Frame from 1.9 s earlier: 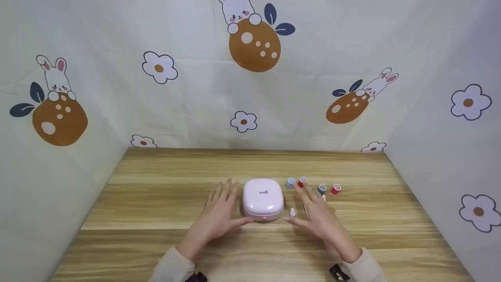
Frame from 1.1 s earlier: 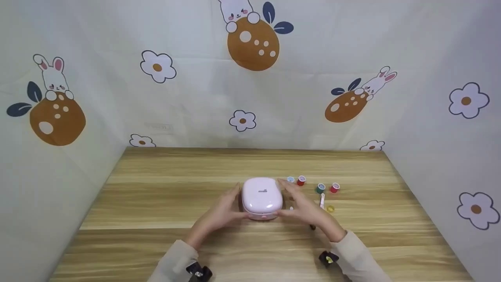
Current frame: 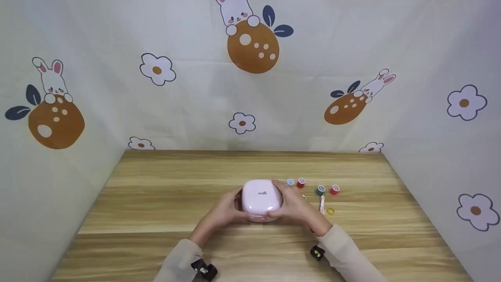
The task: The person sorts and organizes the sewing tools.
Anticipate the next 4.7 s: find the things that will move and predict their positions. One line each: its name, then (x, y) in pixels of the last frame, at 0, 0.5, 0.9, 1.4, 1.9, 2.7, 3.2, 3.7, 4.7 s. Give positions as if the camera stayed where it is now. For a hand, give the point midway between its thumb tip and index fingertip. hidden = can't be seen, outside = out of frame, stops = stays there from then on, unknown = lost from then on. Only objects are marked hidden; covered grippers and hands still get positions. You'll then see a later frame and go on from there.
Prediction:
pale pink hinged sewing box lid: (261, 197) (261, 197) (261, 197) (261, 195) (261, 194) (261, 192) (261, 188) (260, 182) (260, 169)
right hand: (266, 200) (266, 200) (265, 199) (266, 198) (265, 198) (267, 201) (270, 198) (270, 191) (267, 168)

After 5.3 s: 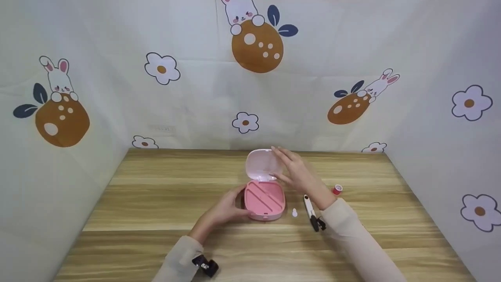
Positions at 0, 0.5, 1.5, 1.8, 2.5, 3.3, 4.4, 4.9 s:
pink divider tray: (265, 198) (265, 198) (265, 198) (265, 198) (263, 197) (263, 197) (270, 189) (283, 186)
right hand: (269, 163) (267, 160) (269, 179) (265, 187) (263, 198) (262, 199) (272, 190) (285, 188)

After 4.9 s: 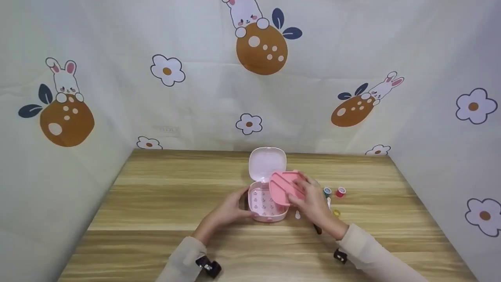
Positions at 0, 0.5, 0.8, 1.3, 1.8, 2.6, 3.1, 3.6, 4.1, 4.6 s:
pink divider tray: (287, 188) (302, 182) (310, 181) (327, 179) (340, 179) (357, 182) (361, 184) (360, 188) (359, 191) (358, 192)
right hand: (288, 190) (303, 185) (312, 183) (329, 181) (341, 180) (360, 183) (364, 186) (364, 189) (361, 192) (360, 193)

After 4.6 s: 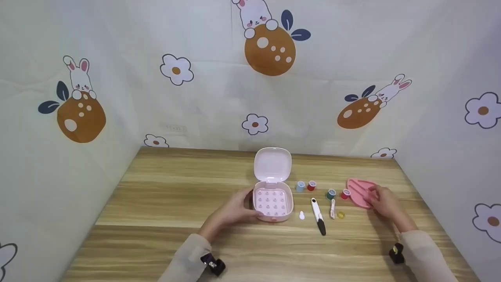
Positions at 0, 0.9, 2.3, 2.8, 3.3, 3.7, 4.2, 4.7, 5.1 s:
pinkish-red thread spool: (345, 194) (345, 194) (346, 194) (347, 192) (347, 186) (338, 185) (325, 186) (313, 185) (303, 184)
right hand: (365, 195) (357, 190) (345, 196) (348, 194) (348, 189) (339, 187) (326, 187) (313, 186) (303, 186)

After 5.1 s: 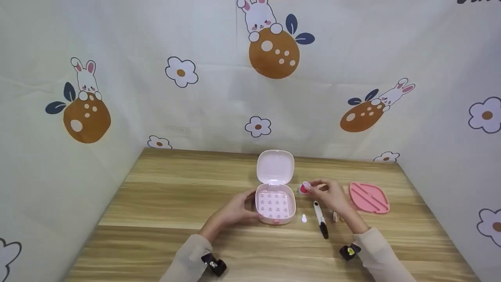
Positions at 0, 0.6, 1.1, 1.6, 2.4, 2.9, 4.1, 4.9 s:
pinkish-red thread spool: (305, 187) (295, 187) (288, 189) (285, 191) stops
right hand: (305, 188) (296, 189) (288, 190) (284, 192) stops

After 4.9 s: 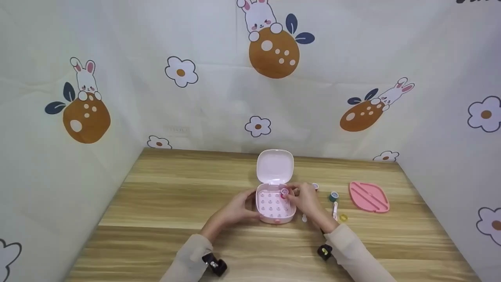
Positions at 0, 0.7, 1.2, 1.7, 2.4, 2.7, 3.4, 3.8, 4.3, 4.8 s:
right hand: (281, 194) (286, 194) (294, 192) (305, 191) (321, 187) (324, 188) (331, 192) (332, 196) stops

